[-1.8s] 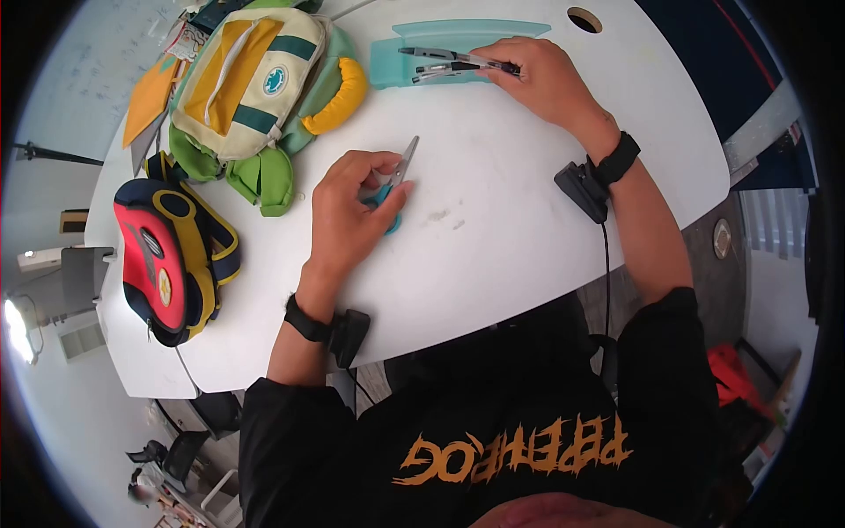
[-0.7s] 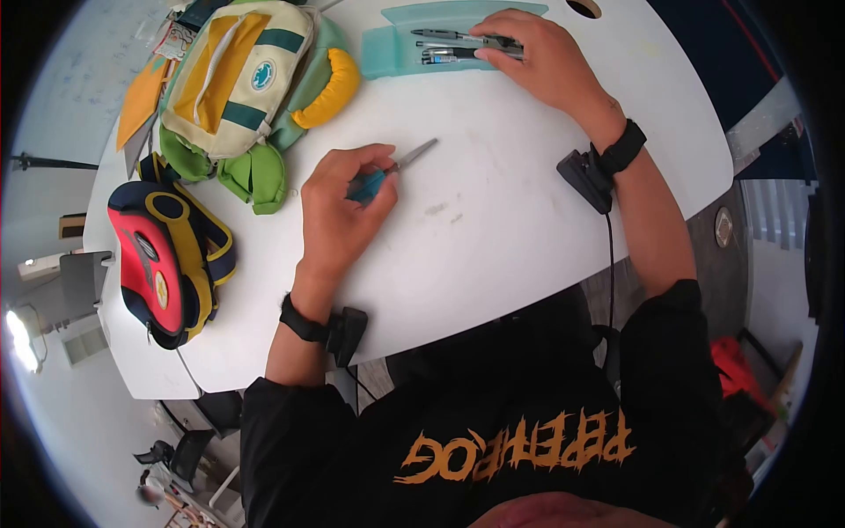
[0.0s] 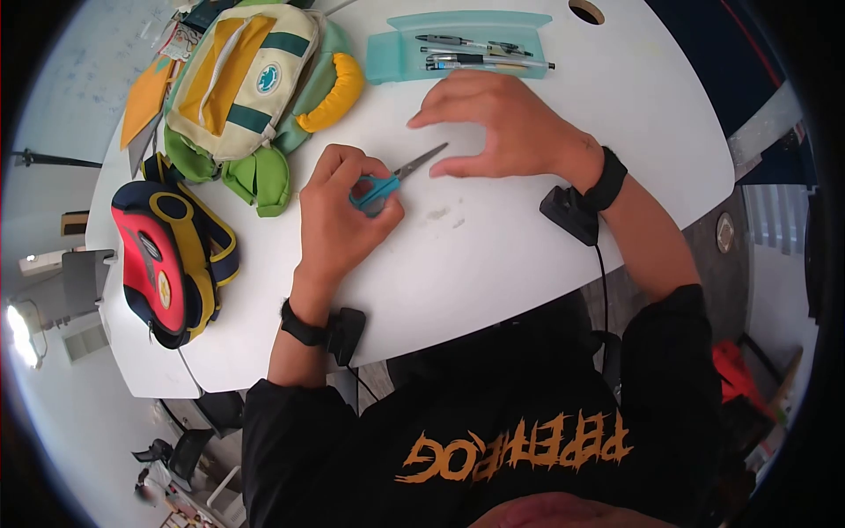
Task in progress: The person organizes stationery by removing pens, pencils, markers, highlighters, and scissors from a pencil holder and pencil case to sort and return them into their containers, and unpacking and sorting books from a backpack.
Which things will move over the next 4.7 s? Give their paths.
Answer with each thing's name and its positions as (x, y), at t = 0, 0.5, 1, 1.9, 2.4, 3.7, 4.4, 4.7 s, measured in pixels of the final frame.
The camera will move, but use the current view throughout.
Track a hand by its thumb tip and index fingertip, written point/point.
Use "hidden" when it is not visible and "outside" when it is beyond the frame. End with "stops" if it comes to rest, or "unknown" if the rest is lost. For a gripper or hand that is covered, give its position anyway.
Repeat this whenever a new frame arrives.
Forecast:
blue-handled scissors: (395, 180) (400, 179) (396, 169) (428, 80) (466, 50) hidden hidden hidden
translucent teal pencil case: (456, 53) (456, 53) (456, 53) (456, 53) (456, 53) (450, 50) (470, 23) (501, 6)
left hand: (391, 196)/(383, 180) (398, 193)/(386, 182) (391, 186)/(375, 164) (362, 161)/(331, 129) (367, 160)/(340, 132) (370, 163)/(350, 134) stops
right hand: (439, 159)/(426, 127) (440, 175)/(424, 160) (447, 121)/(432, 66) (457, 89)/(451, 75) (491, 47)/(492, 34) (482, 65)/(485, 49) (506, 55)/(514, 10) (539, 38)/outside

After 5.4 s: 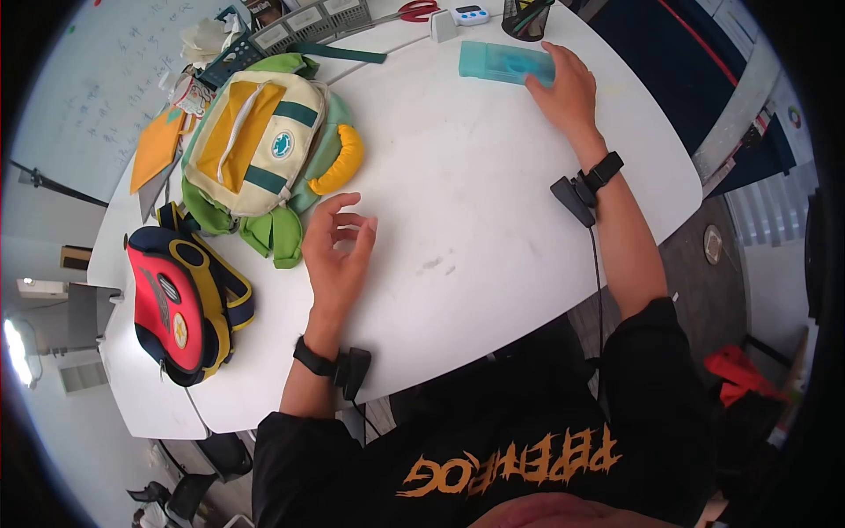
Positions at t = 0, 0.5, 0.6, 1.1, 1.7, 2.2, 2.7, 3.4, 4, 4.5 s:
black mesh pen holder: (526, 17) (516, 2) (516, 1) (468, 19) (410, 156) (391, 178) (409, 189) (420, 176) (452, 115) (478, 94)
yellow highlighter: hidden outside outside (471, 10) (408, 188) (392, 191) (402, 202) (389, 208) (387, 193) (385, 191)
green colored pencil: hidden hidden hidden outside (384, 206) hidden hidden hidden hidden hidden
teal pencil: hidden hidden hidden hidden (388, 188) (373, 197) (383, 202) (378, 201) (384, 183) (382, 184)
left hand: (371, 221)/(356, 198) (368, 220)/(355, 202) (367, 220)/(355, 202) (369, 221)/(357, 204) (383, 226)/(327, 184) (398, 240)/(368, 198) (392, 240)/(371, 201) (386, 240)/(367, 198) (380, 230)/(371, 199) (379, 226)/(367, 198)
right hand: (532, 77)/(544, 44) (504, 26)/outside (502, 25)/outside (479, 35)/(501, 20) (446, 185)/(425, 180) (446, 178)/(399, 120) (455, 199)/(417, 138) (434, 185)/(429, 122) (475, 90)/(471, 80) (494, 74)/(473, 80)

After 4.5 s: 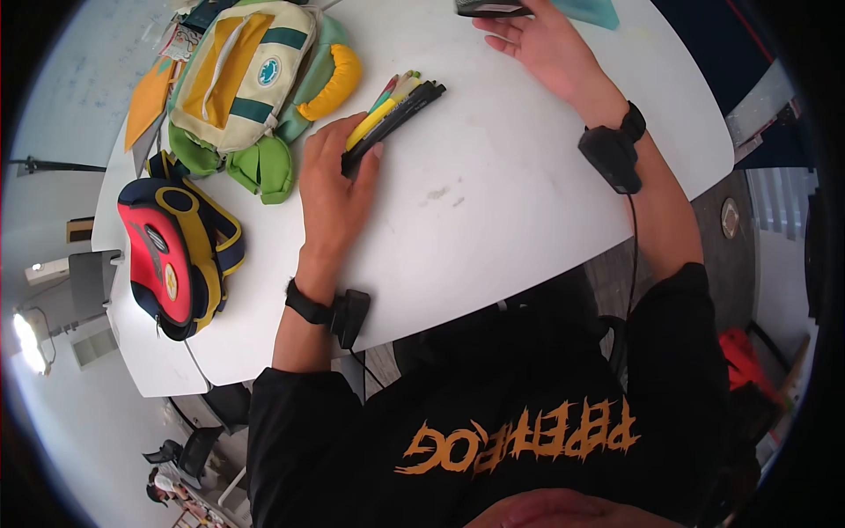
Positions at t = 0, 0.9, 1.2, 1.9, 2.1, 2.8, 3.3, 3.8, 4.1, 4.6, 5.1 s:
black mesh pen holder: (492, 7) (463, 16) stops
black marker: (399, 123) (471, 210) (482, 249) outside outside (453, 7) stops
thick wooden pencil: hidden (408, 119) (406, 120) (408, 116) (412, 114) (413, 116) (427, 147) (417, 142) (408, 151) (415, 141) (415, 141)
green colored pencil: hidden hidden hidden hidden hidden (404, 79) (393, 91) (398, 84) (398, 83) (383, 123) (383, 123)
pink colored pencil: (387, 88) (381, 92) (373, 92) (367, 93) (368, 94) (373, 95) (374, 93) (379, 87) (380, 87) (372, 97) (372, 97)
black marker: (387, 124) (375, 116) (370, 115) (375, 116) (378, 114) (379, 118) (359, 111) (353, 114) (354, 113) (368, 105) (355, 95)
left hand: (376, 149)/(362, 119) (364, 142)/(353, 134) (362, 139)/(350, 134) (367, 144)/(356, 131) (370, 145)/(358, 132) (377, 150)/(360, 130) (364, 149)/(359, 135) (360, 139)/(354, 132) (361, 137)/(354, 129) (375, 146)/(365, 132) (370, 143)/(338, 119)
right hand: outside (467, 35)/outside (498, 252)/(474, 205) (483, 18)/outside (494, 5)/outside (496, 3)/outside outside (458, 130)/(466, 121) (449, 149)/(446, 131) (440, 107)/(438, 80) (440, 95)/(431, 72)

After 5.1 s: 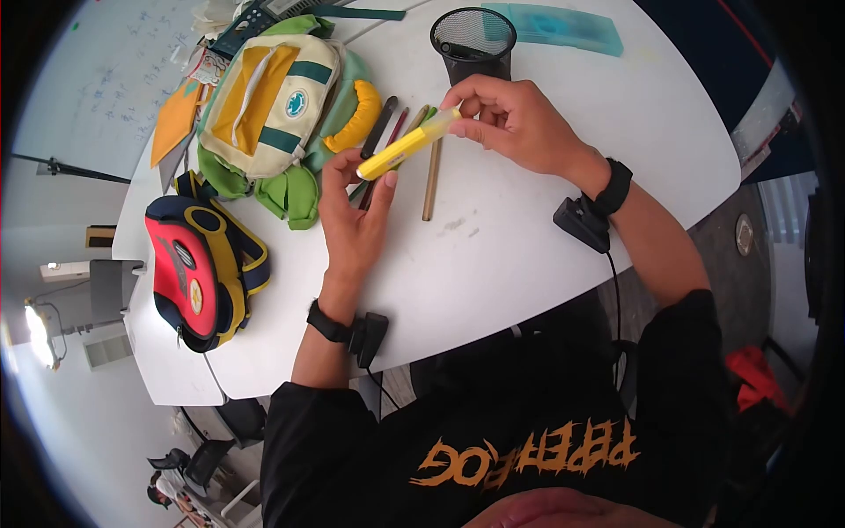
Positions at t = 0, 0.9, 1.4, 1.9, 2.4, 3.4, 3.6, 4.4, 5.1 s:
yellow highlighter: (408, 144) (501, 27) (492, 37) stops
thick wooden pencil: (433, 176) (433, 176) (433, 176) (433, 176) (433, 176) (433, 176) (433, 176) (423, 179) (448, 149)
green colored pencil: (417, 132) (417, 132) (417, 132) (417, 132) (417, 132) (417, 132) (417, 132) (415, 152) (413, 168)
pink colored pencil: (391, 143) (391, 143) (391, 143) (391, 143) (391, 143) (391, 143) (391, 143) (407, 154) (416, 161)
teal pencil: hidden (393, 156) (393, 158) (373, 176) (373, 176) (373, 176) (373, 176) (394, 175) (404, 178)
left hand: (392, 176)/(362, 154) (396, 181)/(383, 153) (391, 183)/(381, 148) (136, 489)/(89, 348) unknown
right hand: (455, 133)/(447, 111) (528, 31)/(531, 13) (497, 50)/(494, 22) unknown

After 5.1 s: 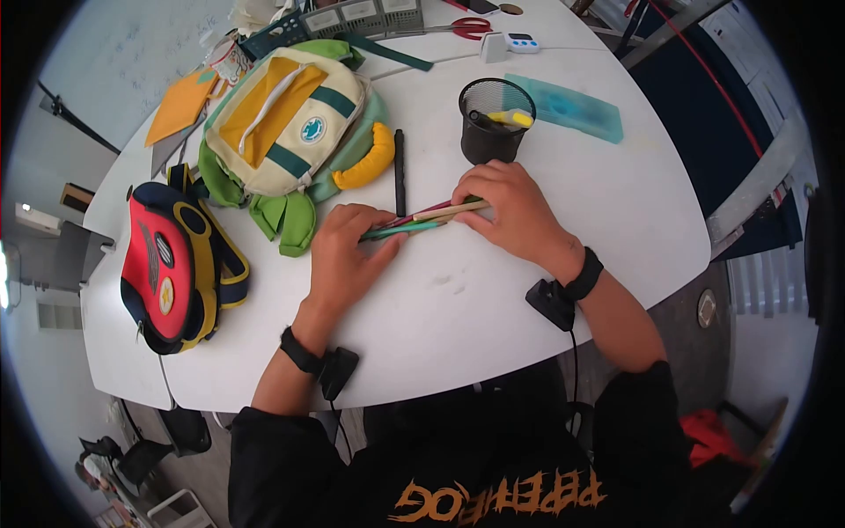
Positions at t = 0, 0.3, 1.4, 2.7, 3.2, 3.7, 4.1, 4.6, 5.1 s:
thick wooden pencil: (452, 210) (449, 212) (553, 108) (511, 112) stops
green colored pencil: (415, 222) (416, 223) (443, 210) (487, 114) (571, 108) (546, 111) stops
pink colored pencil: (420, 215) (420, 215) (423, 213) (412, 204) (409, 205) (410, 205) (417, 202) (428, 191) (460, 152)
plain wooden pencil: hidden hidden (440, 218) (426, 203) (425, 203) (424, 204) (430, 204) (442, 202) (485, 166)
left hand: (394, 237)/(388, 219) (395, 240)/(390, 221) (397, 239)/(388, 222) (384, 230)/(371, 196) (384, 228)/(382, 209) (384, 227)/(383, 210) (385, 223)/(385, 209) (388, 226)/(381, 203) (376, 219)/(371, 204)
right hand: (462, 219)/(464, 205) (461, 221)/(458, 207) (551, 116)/(555, 95) (542, 139)/(542, 126) (603, 111)/(600, 91) (594, 122)/(592, 101) (470, 194)/(465, 172) (471, 187)/(469, 178) (514, 152)/(512, 142)

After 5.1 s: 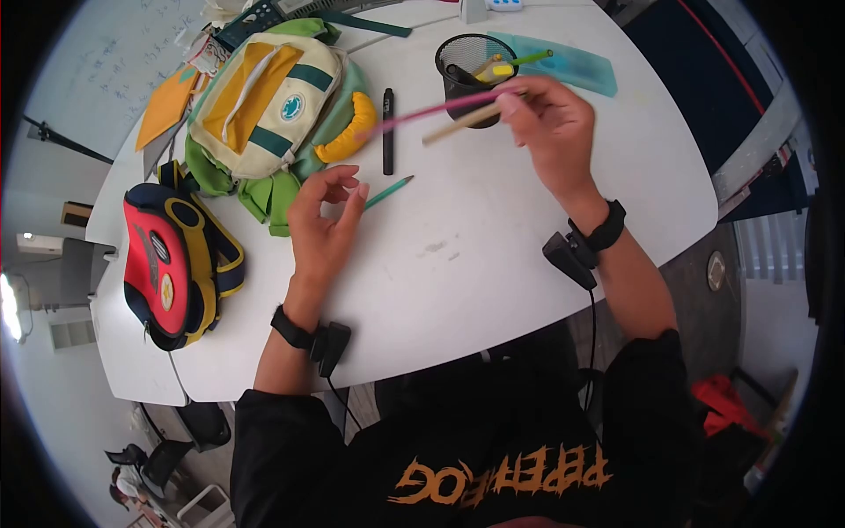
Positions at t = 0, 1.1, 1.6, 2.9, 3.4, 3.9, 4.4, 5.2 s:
pink colored pencil: (438, 110) (523, 58) (523, 58) (523, 58) (523, 58) (523, 58) (523, 58) (509, 51)
plain wooden pencil: (466, 121) (510, 62) (481, 94) (481, 94) (481, 94) (481, 94) (481, 94) (468, 93)
teal pencil: (378, 198) (359, 186) (361, 187) (515, 61) (488, 59) hidden hidden hidden
black marker: (388, 131) (388, 131) (388, 131) (388, 131) (405, 143) (423, 184) (523, 85) (462, 65)
left hand: (361, 189)/(355, 174) (357, 192)/(353, 170) (362, 192)/(359, 174) (402, 220)/(398, 169) (385, 207)/(383, 180) (375, 200)/(376, 190) (374, 197)/(360, 164) (379, 201)/(372, 172)
right hand: (496, 105)/(493, 95) (540, 66)/(555, 32) (513, 92)/(520, 77) (535, 79)/(544, 52) (506, 94)/(513, 45) (467, 162)/(465, 143) (544, 92)/(557, 77) (493, 114)/(504, 98)

